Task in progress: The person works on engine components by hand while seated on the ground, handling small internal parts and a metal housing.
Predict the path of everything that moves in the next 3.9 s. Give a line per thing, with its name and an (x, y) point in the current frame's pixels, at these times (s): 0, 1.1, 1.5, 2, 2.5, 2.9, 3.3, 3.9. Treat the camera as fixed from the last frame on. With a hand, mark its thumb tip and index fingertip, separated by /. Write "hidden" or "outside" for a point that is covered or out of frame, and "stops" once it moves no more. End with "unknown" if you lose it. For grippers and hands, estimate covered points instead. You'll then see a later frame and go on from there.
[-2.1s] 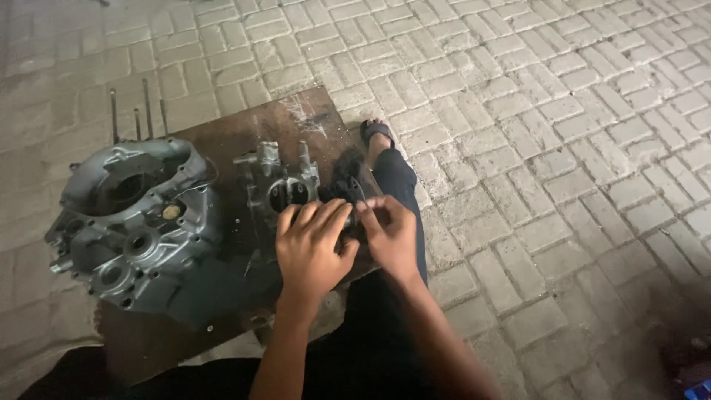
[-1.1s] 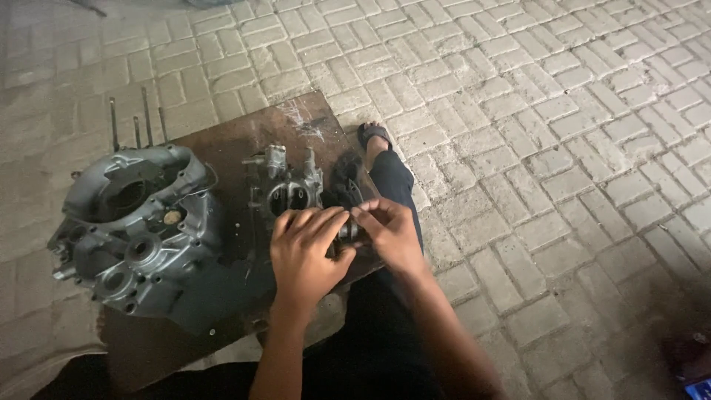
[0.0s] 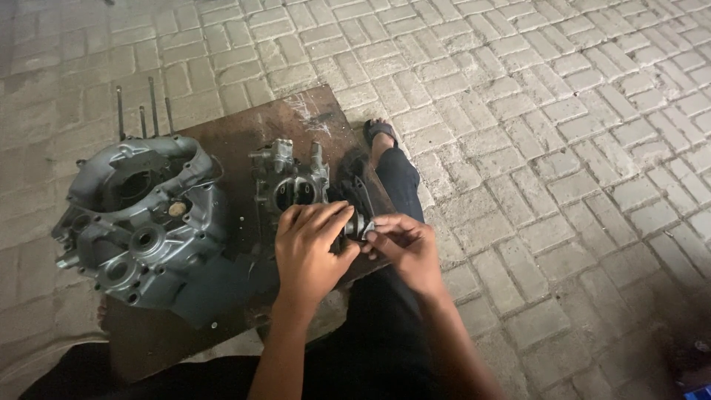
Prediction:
small metal hex key: (369, 228) (372, 220) (370, 212) (366, 215) stops
left hand: (347, 236)/(352, 210) (346, 241)/(350, 203) (355, 232)/(352, 212) (357, 229)/(353, 212) (357, 232)/(353, 213) (357, 232)/(353, 212) (358, 231)/(355, 210) (362, 227)/(355, 209)
right hand: (367, 239)/(371, 224) (377, 224)/(380, 216) (372, 215)/(371, 206) (372, 215)/(367, 207) (368, 218)/(366, 212) (367, 219)/(368, 213) (380, 216)/(376, 210) (371, 225)/(367, 210)

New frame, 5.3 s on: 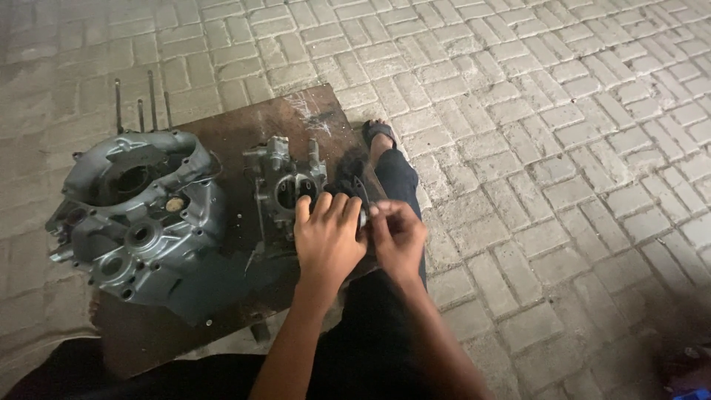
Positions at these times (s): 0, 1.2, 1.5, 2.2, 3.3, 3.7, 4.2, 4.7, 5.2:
left hand: (357, 227)/(355, 205) (367, 220)/(354, 208) (366, 223)/(356, 208) (352, 226)/(357, 189) stops
right hand: (371, 210)/(374, 206) (374, 219)/(372, 215) (371, 222)/(370, 216) (369, 217)/(366, 208) (369, 225)/(365, 220) (361, 217)/(358, 215) (362, 217)/(361, 216) (361, 206)/(358, 205) (365, 200)/(359, 206)

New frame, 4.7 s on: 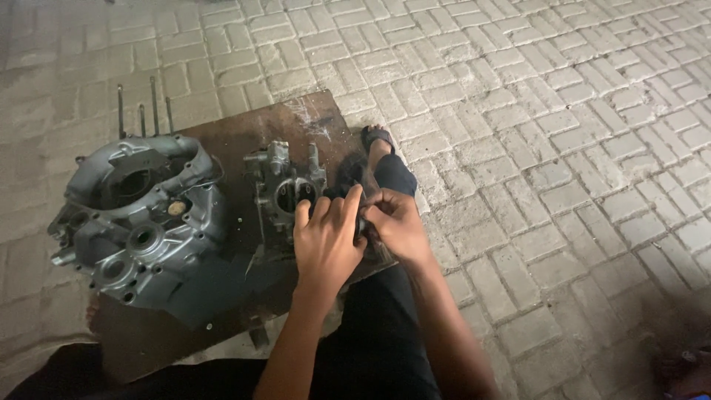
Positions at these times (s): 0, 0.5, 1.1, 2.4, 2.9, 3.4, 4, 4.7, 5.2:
grey metal carburetor body: (303, 204) (304, 206) (303, 205) (292, 207) stops
small metal hex key: hidden hidden hidden (362, 219) (357, 214) (350, 213) stops
left hand: (355, 235)/(357, 190) (355, 235)/(358, 190) (354, 230)/(359, 190) (342, 229)/(337, 205) stops
right hand: (362, 211)/(359, 211) (366, 205)/(360, 211) (367, 203)/(364, 205) (366, 224)/(368, 217) (358, 215)/(359, 209) (352, 216)/(354, 205) (354, 213)/(346, 202) (357, 215)/(345, 212) (357, 213)/(342, 214)

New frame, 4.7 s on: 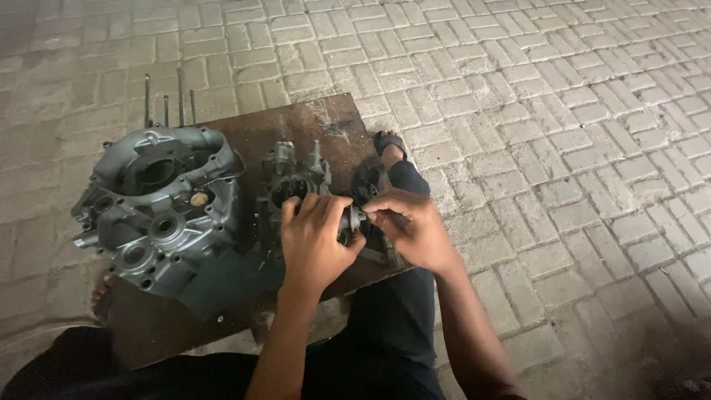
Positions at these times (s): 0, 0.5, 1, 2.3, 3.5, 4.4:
small metal hex key: (366, 214) (364, 215) (365, 215) (368, 217) (376, 225) (370, 213)
right hand: (373, 215)/(362, 211) (373, 213)/(358, 213) (382, 212)/(358, 213) (374, 224)/(362, 225) (376, 239)/(382, 224) (374, 220)/(376, 207)

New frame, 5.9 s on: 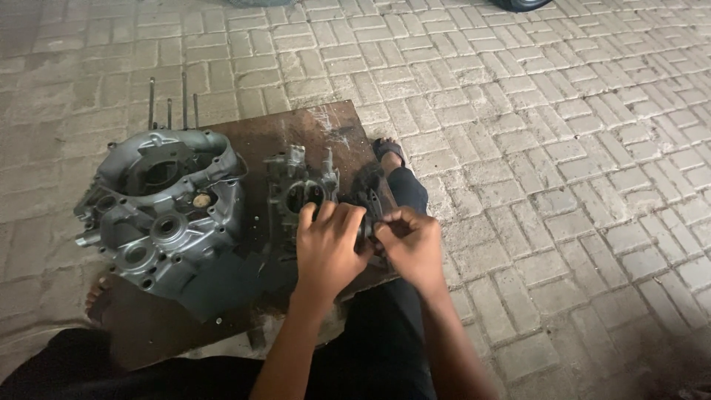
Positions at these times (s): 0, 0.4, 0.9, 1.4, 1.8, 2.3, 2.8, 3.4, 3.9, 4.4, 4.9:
right hand: (379, 227)/(377, 225) (389, 233)/(387, 226) (387, 229)/(389, 222) (386, 233)/(387, 228) (386, 235)/(388, 229) (384, 227)/(386, 224) (386, 232)/(388, 231) (384, 229)/(386, 226) (377, 249)/(377, 228) (378, 242)/(376, 226) (374, 218)/(362, 216)

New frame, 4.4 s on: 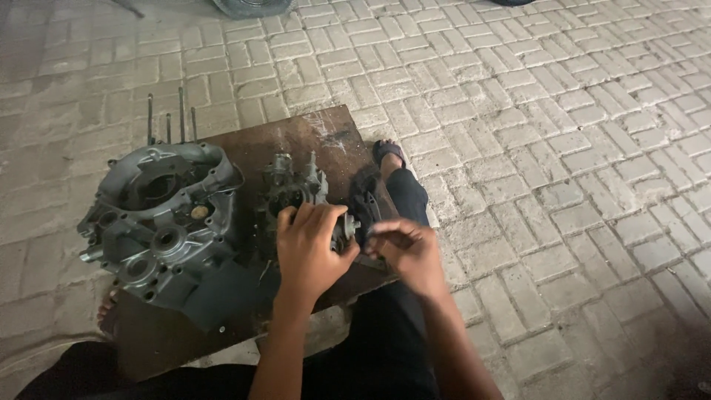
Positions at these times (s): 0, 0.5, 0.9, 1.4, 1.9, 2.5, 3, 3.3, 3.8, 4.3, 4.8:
grey metal carburetor body: (301, 214) (300, 214) (300, 215) (301, 215) (300, 214) (302, 215) (299, 216) (297, 214) (293, 215) (291, 212) (285, 203)
small metal hex key: (369, 236) (359, 223) (359, 227) (359, 230) (357, 224) (364, 216) (362, 222) (365, 220) (369, 228) (363, 241) (363, 232)
left hand: (348, 237)/(345, 211) (349, 239)/(345, 213) (349, 237)/(345, 213) (349, 237)/(345, 212) (348, 237)/(343, 210) (351, 239)/(348, 214) (347, 237)/(342, 211) (345, 237)/(340, 212) (341, 235)/(334, 210) (333, 232)/(329, 206) (305, 220)/(277, 202)
right hand: (373, 245)/(370, 230) (366, 222)/(354, 221) (368, 229)/(353, 230) (360, 234)/(356, 230) (360, 224)/(355, 220) (366, 214)/(365, 207) (362, 228)/(369, 212) (369, 222)/(367, 216) (372, 232)/(370, 226) (370, 240)/(367, 238) (361, 239)/(364, 233)

